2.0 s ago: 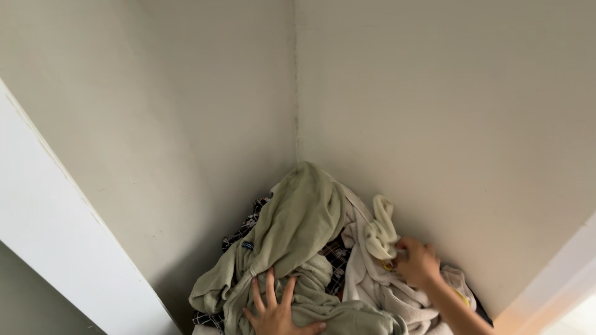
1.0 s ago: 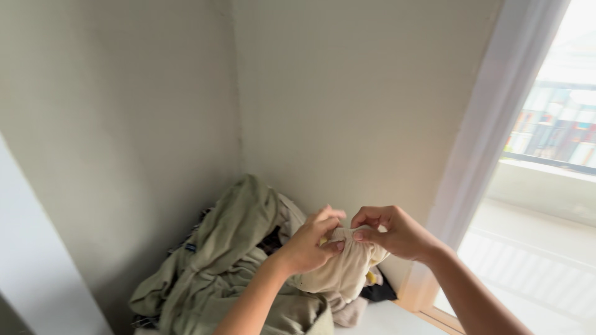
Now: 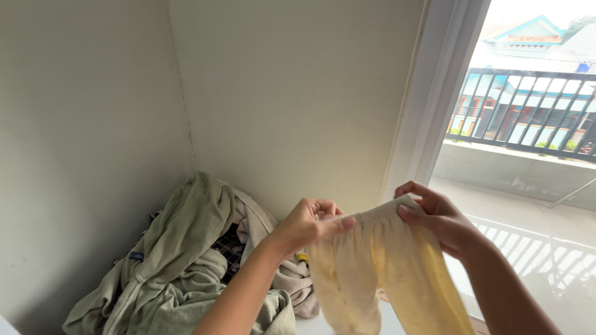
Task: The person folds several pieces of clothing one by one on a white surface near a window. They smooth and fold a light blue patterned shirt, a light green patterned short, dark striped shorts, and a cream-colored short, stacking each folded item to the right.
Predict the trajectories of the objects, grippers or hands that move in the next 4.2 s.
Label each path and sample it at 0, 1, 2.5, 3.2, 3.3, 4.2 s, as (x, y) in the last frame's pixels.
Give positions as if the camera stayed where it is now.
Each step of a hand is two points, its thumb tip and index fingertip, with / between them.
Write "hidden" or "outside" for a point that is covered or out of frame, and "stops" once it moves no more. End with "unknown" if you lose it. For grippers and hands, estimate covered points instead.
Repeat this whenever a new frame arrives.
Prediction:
cream-colored shorts: (382, 270) (324, 284) (292, 293) (308, 286) (308, 290) (307, 276)
left hand: (352, 223)/(321, 224) (334, 230)/(304, 236) (293, 240)/(267, 246) (279, 231)/(293, 220) (278, 239)/(295, 222) (308, 210)/(292, 213)
right hand: (400, 208)/(396, 204) (345, 228)/(349, 226) (394, 263)/(386, 262) (309, 234)/(309, 240) (309, 232)/(309, 238) (316, 205)/(306, 203)

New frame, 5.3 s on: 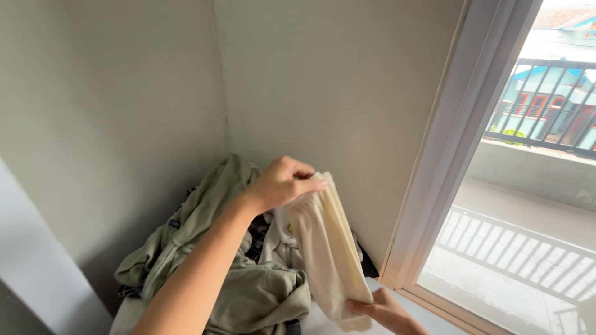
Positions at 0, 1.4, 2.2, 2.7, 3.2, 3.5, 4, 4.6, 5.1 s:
cream-colored shorts: (328, 251) outside outside outside outside outside outside outside outside
left hand: (323, 185)/(309, 197) outside outside/(296, 331) outside outside outside outside (361, 317)/(349, 307) outside
right hand: (350, 306)/(359, 299) (422, 320)/(427, 314) outside/(418, 313) outside/(429, 330) outside outside outside/(353, 319) (395, 315)/(378, 312) outside/(380, 327)

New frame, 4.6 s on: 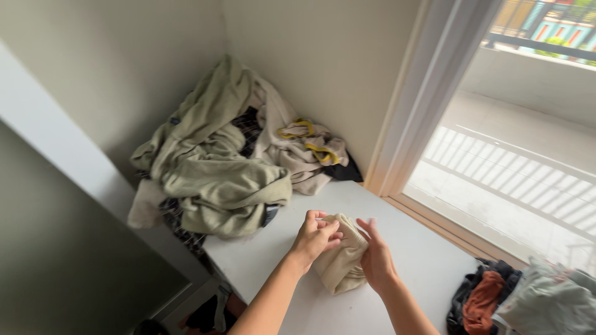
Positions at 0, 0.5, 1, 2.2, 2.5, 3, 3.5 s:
cream-colored shorts: (342, 256) (335, 262) (338, 264) (584, 332) (564, 321) (555, 317) (550, 313)
left hand: (334, 223)/(326, 216) (331, 263)/(333, 239) (327, 248)/(329, 221) (570, 287)/(558, 272) (558, 286)/(543, 269) (539, 276)/(530, 268) (528, 288)/(545, 261)
right hand: (366, 224)/(355, 223) (349, 251)/(356, 235) (347, 259)/(354, 246) outside outside outside outside

